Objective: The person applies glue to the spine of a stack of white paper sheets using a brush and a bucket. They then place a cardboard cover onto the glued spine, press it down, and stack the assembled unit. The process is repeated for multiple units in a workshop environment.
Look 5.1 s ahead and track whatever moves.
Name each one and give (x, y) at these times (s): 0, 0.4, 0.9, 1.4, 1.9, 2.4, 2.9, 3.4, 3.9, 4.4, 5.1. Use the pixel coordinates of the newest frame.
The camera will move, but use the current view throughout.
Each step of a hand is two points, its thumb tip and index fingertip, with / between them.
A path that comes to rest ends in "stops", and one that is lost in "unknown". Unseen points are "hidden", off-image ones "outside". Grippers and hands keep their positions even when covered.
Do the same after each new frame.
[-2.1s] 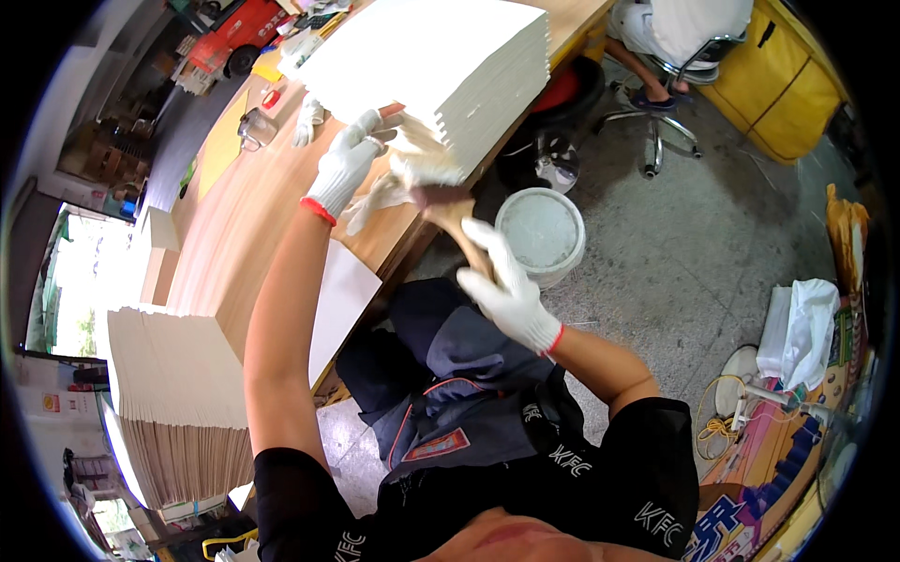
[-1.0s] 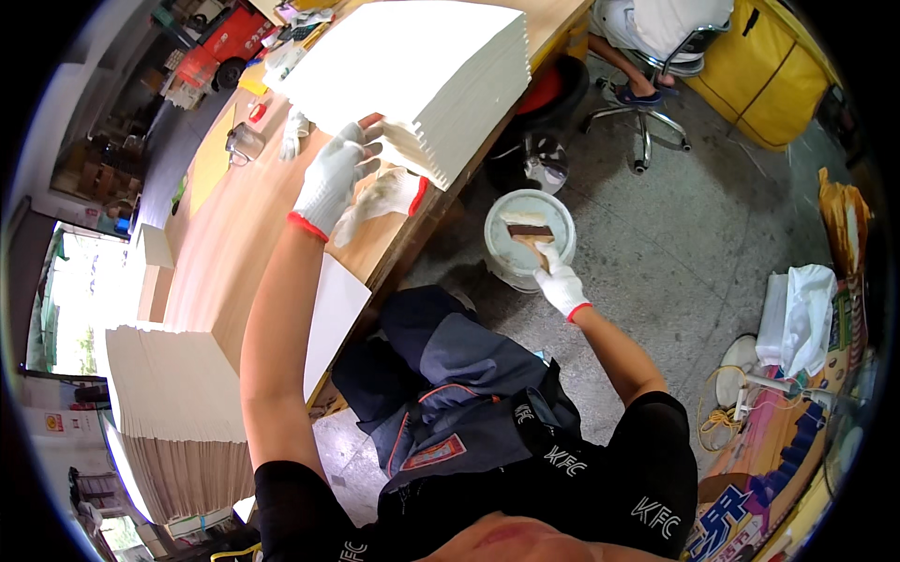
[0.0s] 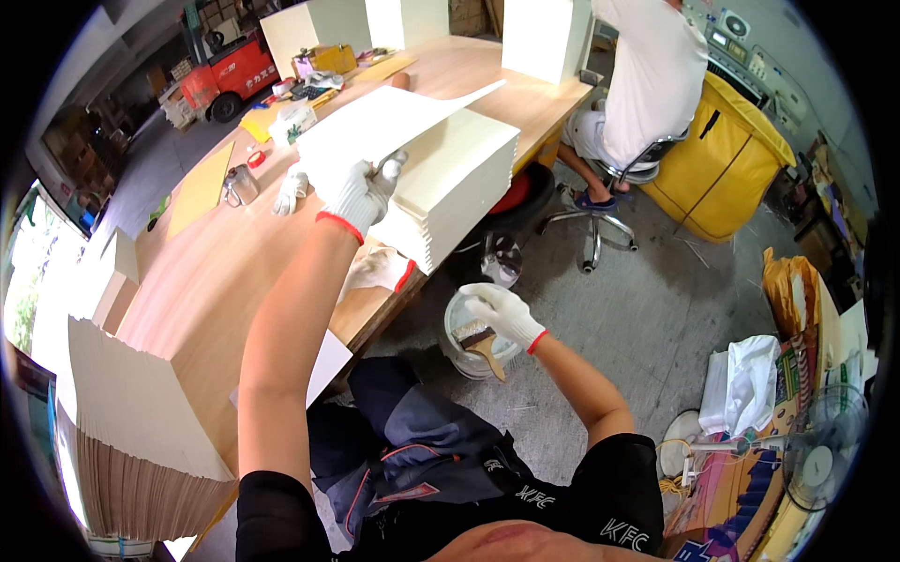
white paper pad: (387, 124) (310, 167) (251, 331) (253, 334) (259, 331) (254, 319) stops
brown printed cover strip with white back: (326, 361) (326, 361) (326, 361) (326, 361) (326, 361) (326, 361) (326, 361) (326, 361) (326, 361) (326, 361) (309, 377)
left hand: (374, 162)/(382, 148) (247, 247)/(262, 233) (231, 392)/(226, 373) (273, 425)/(237, 411) (280, 431)/(251, 415) (282, 429)/(255, 418) (281, 431)/(251, 415) (280, 426)/(251, 411) (276, 438)/(248, 417) (275, 429)/(248, 412) (287, 421)/(266, 391)
right hand: (472, 306)/(468, 292) (390, 290)/(376, 287) (300, 288)/(309, 296) (333, 326)/(330, 291) (342, 348)/(341, 310) (349, 344)/(342, 309) (344, 349)/(340, 313) (344, 343)/(343, 304) (338, 356)/(336, 325) (333, 350)/(333, 320) (334, 341)/(335, 317)

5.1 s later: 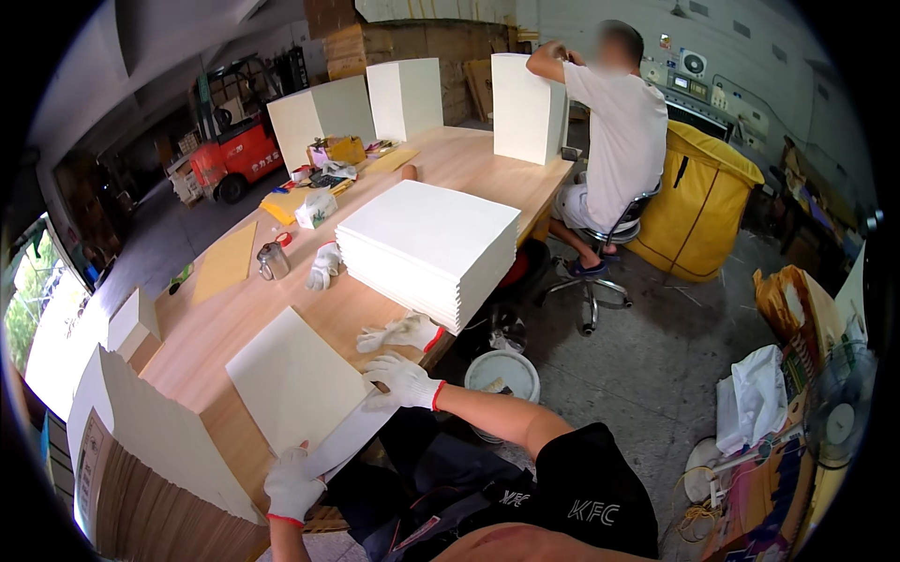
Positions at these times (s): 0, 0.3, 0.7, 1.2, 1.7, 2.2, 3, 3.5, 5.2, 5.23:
white paper pad: (295, 379) (295, 379) (295, 379) (295, 379) (295, 379) (295, 379) (295, 379) (295, 379) (279, 377) (277, 377)
brown printed cover strip with white back: (347, 433) (349, 430) (322, 426) (319, 421) (326, 423) (327, 423) (338, 412) (324, 431) (305, 405) (303, 402)
loose white glove with red cuff: (402, 333) (402, 333) (402, 333) (402, 333) (402, 333) (389, 336) (288, 476) (371, 391) (400, 334) (400, 334)
left hand: (324, 476)/(303, 447) (314, 467)/(303, 450) (292, 452)/(289, 449) (289, 448)/(285, 447) (296, 454)/(296, 408) (300, 448)/(347, 415) (309, 426)/(335, 410) (296, 454)/(337, 418) (253, 440)/(263, 434) (251, 440)/(261, 433)
right hand: (371, 400)/(370, 380) (348, 407)/(356, 395) (331, 419)/(350, 390) (343, 397)/(346, 380) (347, 394)/(354, 382) (390, 346)/(379, 336) (292, 492)/(280, 483) (365, 407)/(359, 395) (318, 351)/(314, 355) (317, 352)/(310, 353)

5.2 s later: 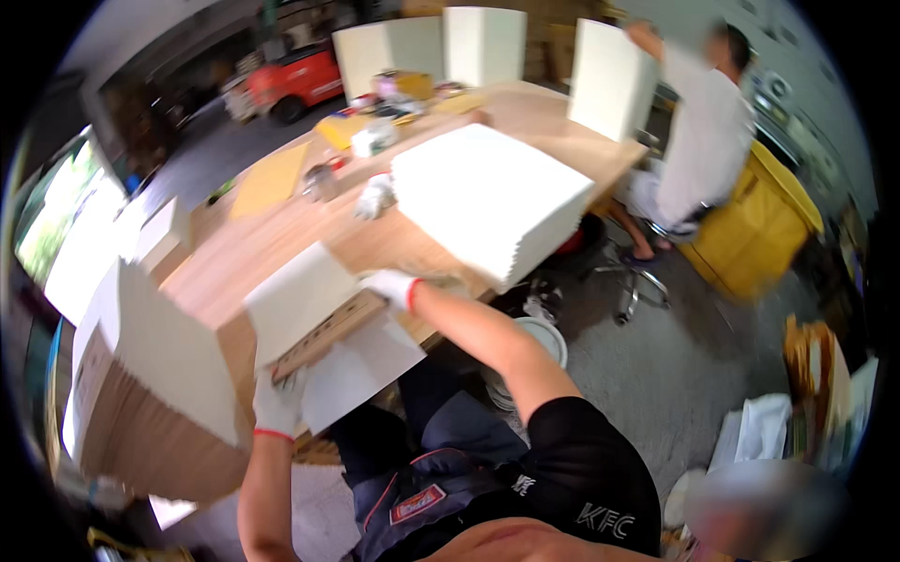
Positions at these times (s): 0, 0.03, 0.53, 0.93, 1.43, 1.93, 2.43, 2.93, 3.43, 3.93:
white paper pad: (307, 302) (305, 301) (109, 291) (81, 354) (84, 351) (72, 385) stops
brown printed cover strip with white back: (328, 334) (326, 332) (152, 360) (97, 372) (101, 365) (85, 403) stops
left hand: (266, 363)/(277, 358) (264, 362)/(275, 356) (96, 409)/(80, 376) (72, 425)/(75, 423) (75, 418)/(82, 419) (112, 387)/(56, 377) (209, 375)/(144, 301) (120, 415)/(69, 408) (183, 395)/(141, 354) (95, 409)/(89, 412)
right hand: (353, 282)/(348, 284) (353, 282)/(345, 282) (226, 232)/(217, 204) (125, 283)/(145, 292) (128, 287)/(151, 294) (107, 323)/(112, 330) (126, 305)/(126, 324) (119, 318)/(119, 338) (110, 331)/(113, 343) (136, 377)/(103, 361)

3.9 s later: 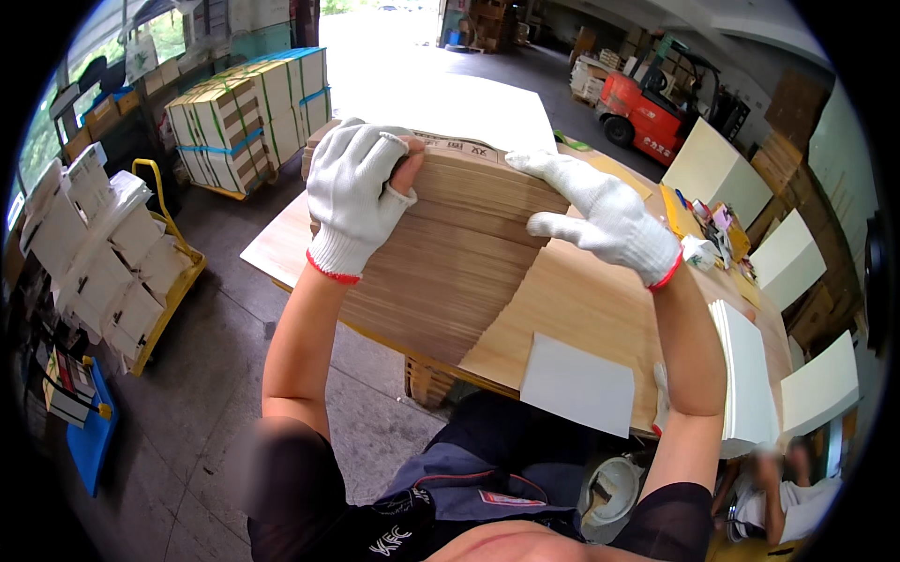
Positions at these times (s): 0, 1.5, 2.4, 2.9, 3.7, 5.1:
left hand: (424, 158)/(410, 149) (435, 197)/(376, 122) (296, 181)/(248, 164) (407, 143)/(426, 132) (429, 147)/(437, 142) (691, 410)/(713, 404)
right hand: (536, 219)/(520, 161) (548, 219)/(523, 159) (542, 217)/(519, 162) (459, 276)/(439, 204) (447, 301)/(467, 202) (602, 481)/(621, 467)

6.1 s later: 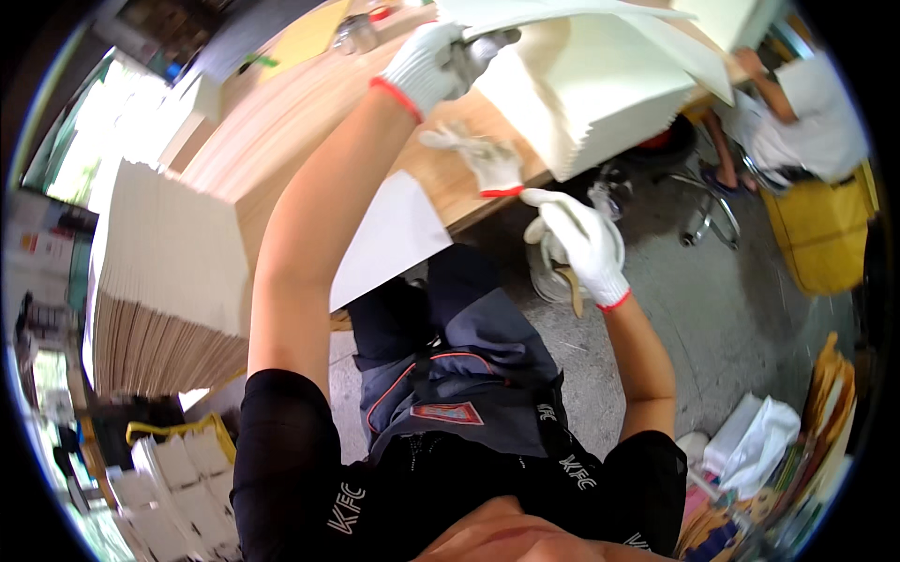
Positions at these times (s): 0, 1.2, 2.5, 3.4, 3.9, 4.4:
white paper pad: (562, 11) (331, 191) (321, 190) stops
brown printed cover strip with white back: (384, 239) (384, 239) (384, 239) (384, 239) (390, 266) (374, 232)
left hand: (470, 31)/(504, 36) (335, 299)/(303, 275) (334, 302)/(304, 275) (334, 300)/(303, 280) (348, 304)/(334, 262) (332, 251)/(324, 251)
right hand: (547, 208)/(530, 200) (453, 190)/(457, 152) (430, 233)/(440, 187) (429, 235)/(439, 187) (420, 229)/(432, 186) (393, 205)/(415, 194)

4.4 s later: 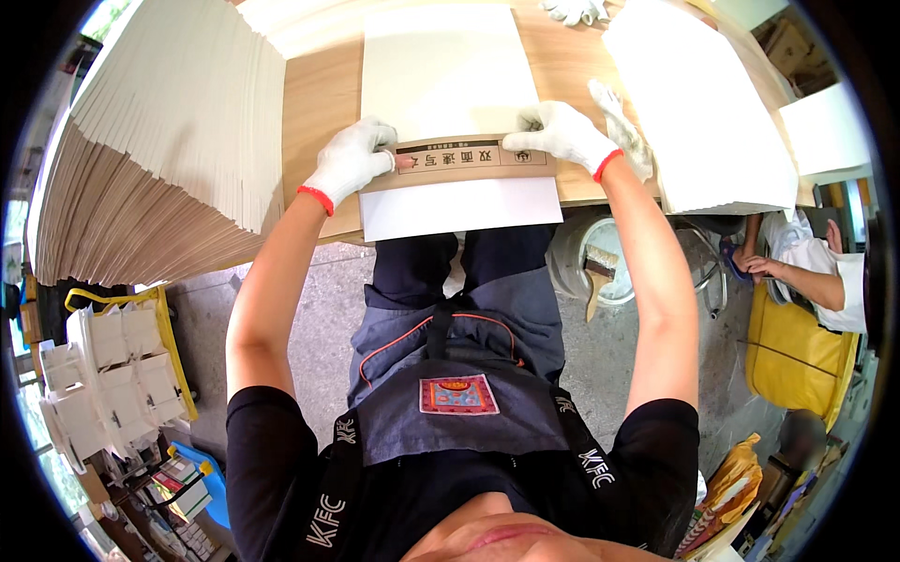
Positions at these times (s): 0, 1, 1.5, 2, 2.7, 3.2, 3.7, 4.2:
white paper pad: (450, 84) (450, 84) (450, 84) (450, 84) (451, 89) (440, 61) outside (91, 73)
brown printed cover strip with white back: (457, 157) (453, 163) (465, 162) (453, 160) (456, 156) (459, 108) (407, 64) (86, 116)
loose white glove with red cuff: (623, 129) (577, 124) (359, 195) (526, 181) (629, 144) stops
left hand: (404, 158)/(390, 153) (401, 156)/(483, 156) (436, 154)/(503, 158) (409, 160)/(495, 154) (362, 178)/(379, 175) (371, 112)/(385, 112) (222, 110)/(245, 51) (44, 212)/(52, 214)
right hand: (506, 145)/(529, 145) (581, 142)/(579, 122) (375, 189)/(373, 180) (539, 181)/(534, 167) (558, 174)/(535, 154) (550, 67)/(538, 75) (597, 4)/outside outside

